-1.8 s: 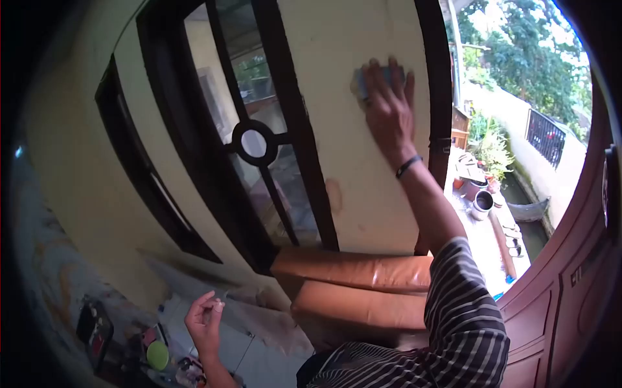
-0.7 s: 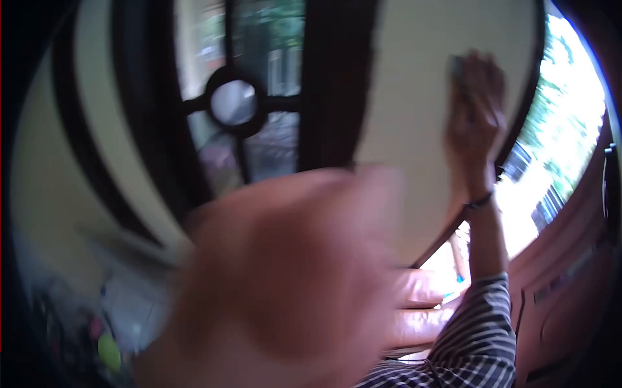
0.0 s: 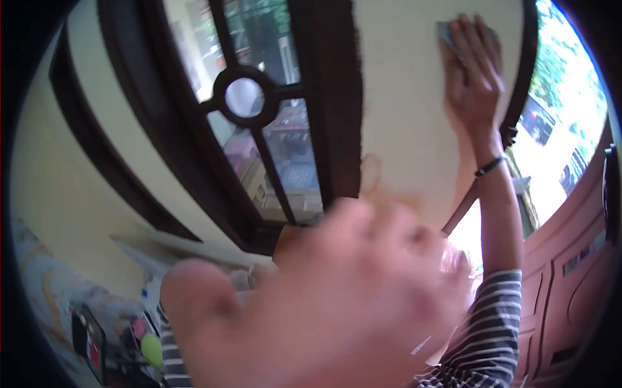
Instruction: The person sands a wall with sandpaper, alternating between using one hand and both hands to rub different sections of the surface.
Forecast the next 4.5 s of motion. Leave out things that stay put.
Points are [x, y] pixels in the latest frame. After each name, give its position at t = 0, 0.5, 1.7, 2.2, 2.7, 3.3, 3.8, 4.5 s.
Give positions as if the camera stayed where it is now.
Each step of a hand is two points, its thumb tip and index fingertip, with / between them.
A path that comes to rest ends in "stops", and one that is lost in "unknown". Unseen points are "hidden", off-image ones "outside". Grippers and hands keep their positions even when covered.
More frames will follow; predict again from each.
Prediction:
folded blue-gray sandpaper: [461, 38] outside [381, 127] [462, 52] [442, 50] [441, 102] [395, 65] outside
left hand: [410, 274]/[446, 238] outside outside outside outside stops
right hand: [463, 54]/[448, 21] [443, 18]/outside [394, 141]/[371, 122] [475, 78]/[466, 48] [453, 76]/[451, 53] [450, 121]/[447, 96] [412, 89]/[396, 56] outside

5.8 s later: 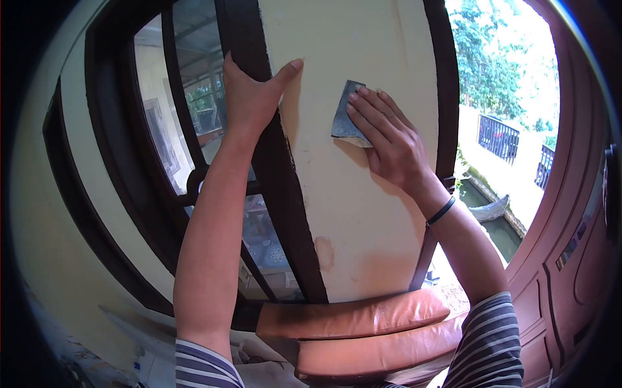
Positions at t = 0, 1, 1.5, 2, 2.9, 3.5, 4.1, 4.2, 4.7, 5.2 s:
folded blue-gray sandpaper: [352, 113] [352, 114] [351, 113] [340, 98] [326, 62] [356, 253] [390, 278] [386, 277] [361, 282] [404, 171]
left hand: [298, 66]/[234, 56] [299, 66]/[233, 56] [300, 65]/[232, 55] [293, 63]/[230, 53] [273, 189]/[241, 161] [294, 247]/[275, 223] [382, 287]/[386, 259] [378, 287]/[379, 261] [362, 280]/[358, 274] [394, 179]/[407, 161]
right hand: [370, 134]/[350, 108] [370, 136]/[349, 108] [372, 136]/[348, 108] [359, 114]/[337, 91] [346, 80]/[327, 59] [371, 264]/[358, 251] [389, 284]/[386, 271] [392, 281]/[387, 270] [379, 288]/[371, 287] [394, 276]/[402, 259]

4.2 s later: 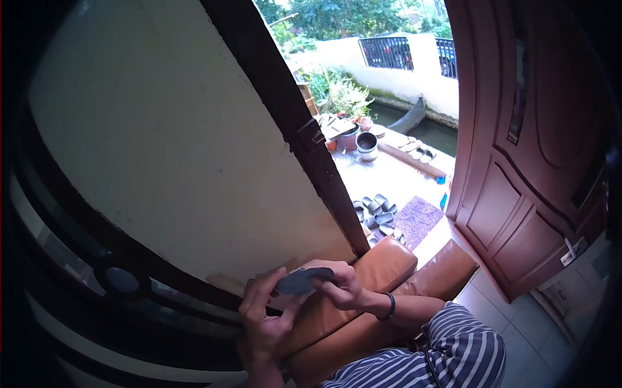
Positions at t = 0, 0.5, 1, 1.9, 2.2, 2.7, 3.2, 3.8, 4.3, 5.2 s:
folded blue-gray sandpaper: [302, 281] [279, 300] [205, 175] [209, 108] [268, 199] [261, 207] stops
left hand: [301, 295]/[281, 270] [274, 302]/[268, 295] [197, 194]/[202, 158] [213, 144]/[218, 108] [264, 216]/[276, 191] [256, 226]/[266, 200] [255, 223]/[266, 200] unknown
right hand: [313, 281]/[299, 272] [304, 294]/[296, 296] [312, 274]/[307, 253] [315, 250]/[305, 234] [309, 182]/[303, 193] [287, 158]/[286, 190] stops

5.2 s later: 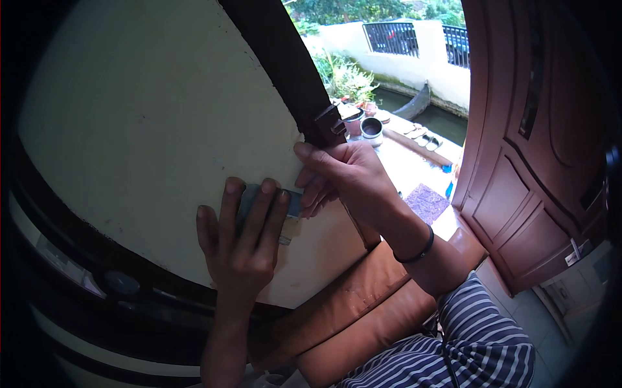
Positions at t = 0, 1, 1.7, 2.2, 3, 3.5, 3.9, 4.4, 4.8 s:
folded blue-gray sandpaper: [270, 202] [271, 200] [271, 202] [253, 195] [222, 183] [278, 195] [270, 139] [125, 170] [95, 192]
right hand: [301, 145]/[301, 184] [296, 150]/[299, 186] [296, 149]/[301, 187] [296, 147]/[300, 186] [319, 202]/[308, 217] [331, 210]/[316, 226] [345, 204]/[324, 223] [353, 203]/[325, 221] [344, 209]/[321, 223]

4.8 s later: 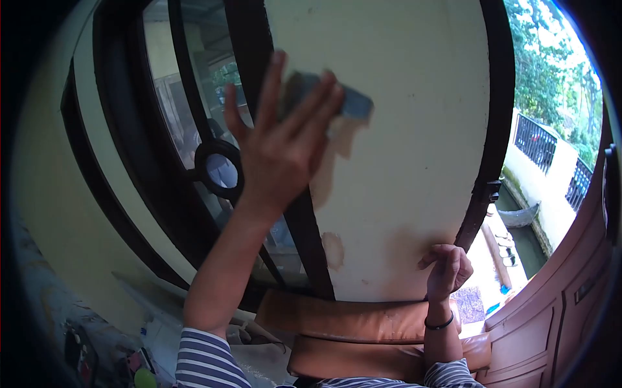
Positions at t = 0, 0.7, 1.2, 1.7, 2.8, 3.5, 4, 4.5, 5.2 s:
folded blue-gray sandpaper: [329, 99] [330, 181] [323, 137] [326, 113] [328, 145] [292, 277] stops
left hand: [324, 118]/[337, 88] [334, 197]/[334, 167] [318, 158]/[322, 126] [321, 137]/[327, 104] [324, 166]/[331, 134] [296, 287]/[290, 270] [294, 289]/[290, 273] stops
right hand: [458, 251]/[436, 250] [456, 251]/[433, 250] [454, 251]/[433, 249] [454, 251]/[433, 250] [380, 256]/[370, 261] [348, 248]/[346, 265] [348, 246]/[346, 264] stops

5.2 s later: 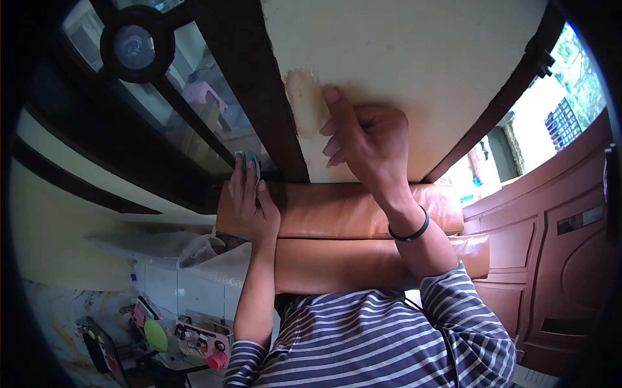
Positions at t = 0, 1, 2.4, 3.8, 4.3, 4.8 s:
folded blue-gray sandpaper: [251, 166] [297, 191] [353, 127] stops
left hand: [259, 182]/[252, 161] [271, 199]/[266, 182] [284, 106]/[243, 87] [277, 104]/[248, 90] stops
right hand: [331, 96]/[329, 137] [309, 196]/[300, 165] [351, 118]/[359, 115] [349, 122]/[352, 115] stops

